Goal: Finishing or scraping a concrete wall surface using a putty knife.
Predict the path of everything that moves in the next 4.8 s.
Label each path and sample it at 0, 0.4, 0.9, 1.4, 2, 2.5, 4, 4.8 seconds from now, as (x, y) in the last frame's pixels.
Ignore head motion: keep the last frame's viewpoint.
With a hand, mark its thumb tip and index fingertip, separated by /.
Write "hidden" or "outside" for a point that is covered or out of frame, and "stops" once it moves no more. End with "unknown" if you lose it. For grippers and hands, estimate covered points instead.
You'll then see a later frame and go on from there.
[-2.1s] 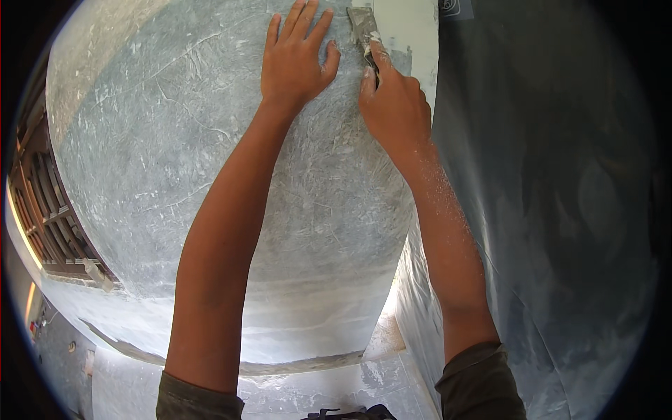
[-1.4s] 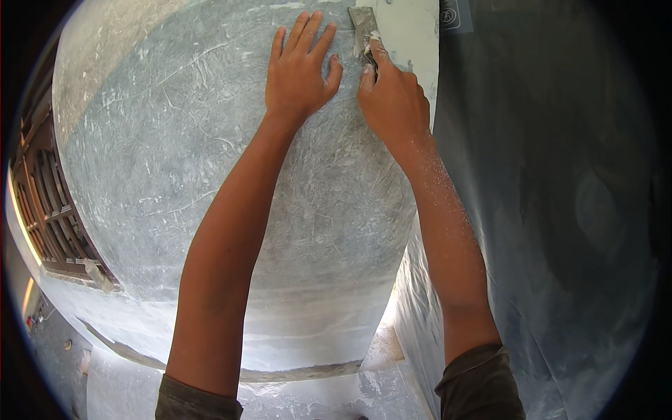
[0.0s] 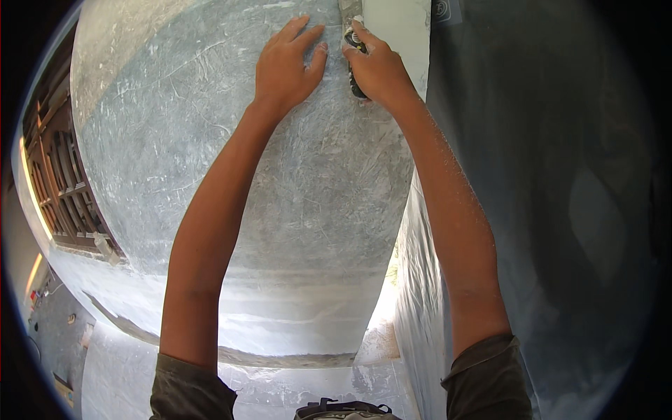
metal putty knife with black and yellow handle: (354, 40) (349, 44) (335, 52) (341, 62) (339, 74) (339, 56) (343, 64) (336, 65)
left hand: (320, 48)/(322, 21) (366, 65)/(354, 42) (338, 82)/(327, 55) (349, 93)/(335, 74) (346, 114)/(332, 90) (345, 89)/(335, 68) (351, 99)/(337, 74) (342, 98)/(331, 75)
right hand: (348, 46)/(358, 24) (352, 31)/(339, 20) (377, 35)/(379, 9) stops

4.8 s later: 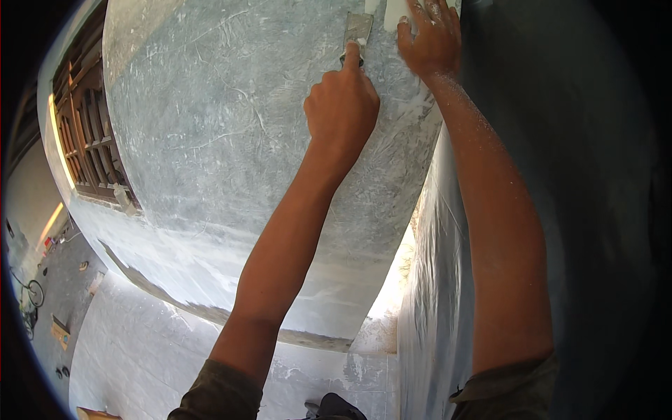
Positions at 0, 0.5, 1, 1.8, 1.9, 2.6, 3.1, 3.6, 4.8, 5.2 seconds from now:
metal putty knife with black and yellow handle: (356, 40) (356, 28) (361, 32) (366, 31) (368, 39) (369, 36) (370, 23) (367, 14) stops
left hand: (360, 73)/(352, 49) (362, 63)/(353, 41) (371, 70)/(356, 44) (375, 67)/(361, 43) (376, 73)/(362, 48) (377, 73)/(364, 47) (379, 58)/(366, 37) (378, 49)/(363, 24) (377, 44)/(361, 18) (379, 47)/(367, 24)

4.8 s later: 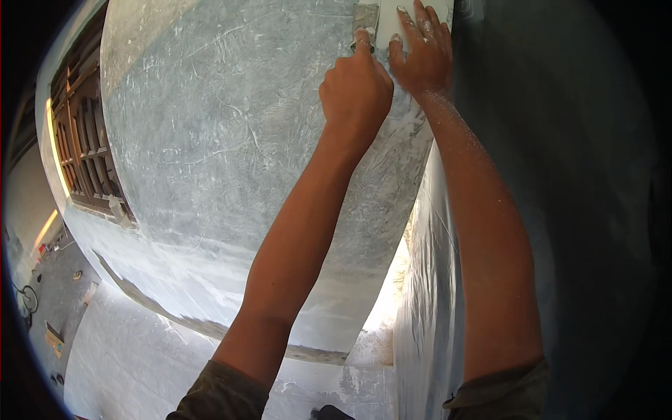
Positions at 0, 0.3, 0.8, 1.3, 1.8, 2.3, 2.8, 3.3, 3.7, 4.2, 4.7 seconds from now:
metal putty knife with black and yellow handle: (364, 28) (367, 29) (365, 36) (368, 47) (367, 33) (367, 37) (366, 45) (368, 26) (369, 29) (367, 22) (369, 39)
left hand: (373, 62)/(358, 35) (375, 64)/(364, 41) (373, 70)/(360, 44) (377, 82)/(366, 58) (376, 72)/(363, 45) (376, 72)/(365, 48) (374, 80)/(363, 56) (378, 60)/(366, 36) (377, 65)/(365, 40) (375, 56)/(364, 32) (376, 71)/(364, 47)

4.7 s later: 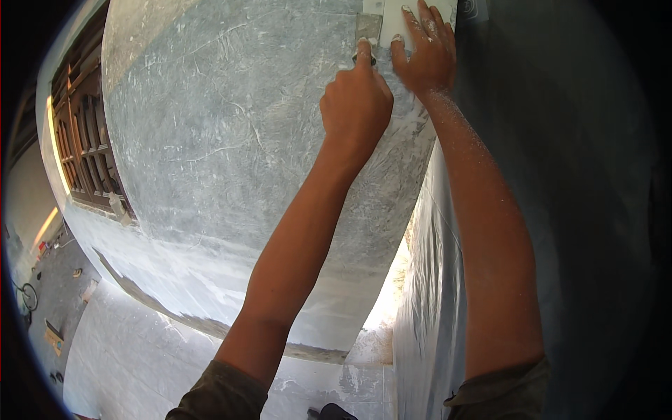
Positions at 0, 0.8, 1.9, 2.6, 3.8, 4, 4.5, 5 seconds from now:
metal putty knife with black and yellow handle: (366, 39) (368, 39) (368, 35) (364, 22) (367, 14) (369, 25) (370, 4) (367, 8)
left hand: (374, 71)/(361, 47) (375, 72)/(362, 49) (376, 67)/(362, 42) (375, 55)/(362, 31) (377, 47)/(363, 22) (378, 59)/(366, 35) (382, 39)/(367, 14) (380, 40)/(365, 15)

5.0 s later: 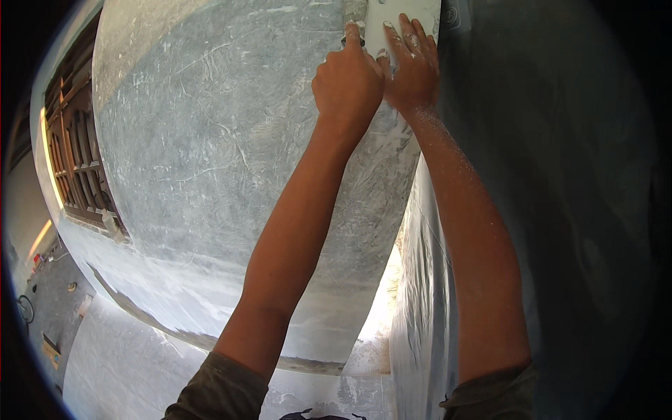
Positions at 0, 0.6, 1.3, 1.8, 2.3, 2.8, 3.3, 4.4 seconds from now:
metal putty knife with black and yellow handle: (354, 22) (356, 37) (354, 22) (353, 35) (354, 29) (357, 21) (362, 25) (353, 28)
left hand: (367, 55)/(352, 29) (370, 69)/(354, 45) (369, 53)/(350, 30) (366, 67)/(348, 42) (368, 65)/(351, 40) (370, 58)/(354, 32) (379, 59)/(357, 32) (363, 63)/(350, 37)

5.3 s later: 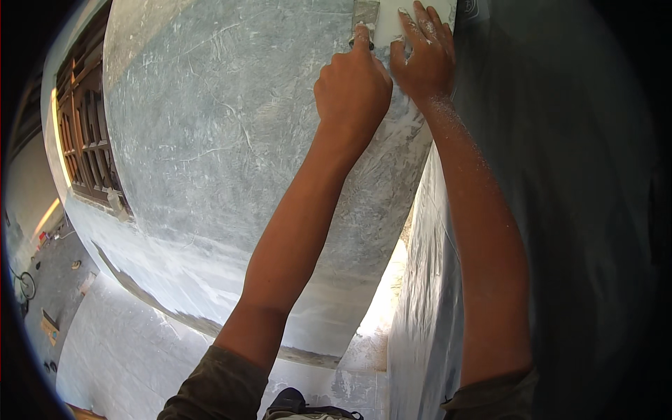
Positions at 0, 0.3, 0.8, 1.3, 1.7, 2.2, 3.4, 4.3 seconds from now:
metal putty knife with black and yellow handle: (363, 25) (360, 36) (358, 37) (354, 52) (354, 49) (354, 47) (359, 41) (364, 32)
left hand: (371, 63)/(361, 36) (371, 77)/(357, 47) (367, 77)/(354, 47) (362, 89)/(350, 62) (360, 86)/(351, 59) (361, 86)/(351, 60) (368, 81)/(356, 53) (372, 69)/(361, 42)

